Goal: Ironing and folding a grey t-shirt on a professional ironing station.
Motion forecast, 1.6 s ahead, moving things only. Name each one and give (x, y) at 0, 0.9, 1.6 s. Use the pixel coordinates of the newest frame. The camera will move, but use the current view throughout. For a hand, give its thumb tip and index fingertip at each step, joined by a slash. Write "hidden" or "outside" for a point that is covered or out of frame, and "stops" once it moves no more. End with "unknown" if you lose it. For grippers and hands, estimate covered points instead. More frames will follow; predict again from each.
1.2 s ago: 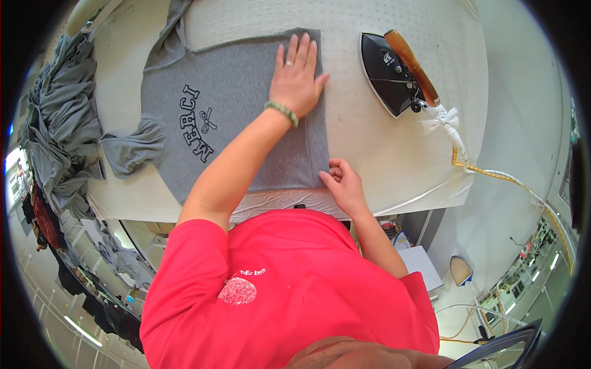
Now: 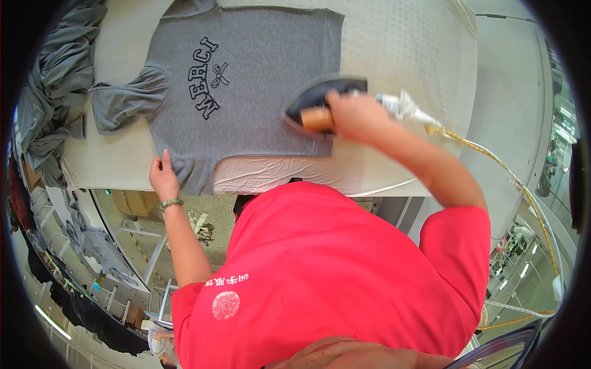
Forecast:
grey MERCI hoodie: (235, 81) (238, 179) (201, 180)
left hand: (163, 153)/(163, 157) (212, 245)/(221, 249) (184, 265)/(186, 262)
right hand: (338, 119)/(339, 102) (240, 88)/(231, 74) (159, 116)/(165, 107)

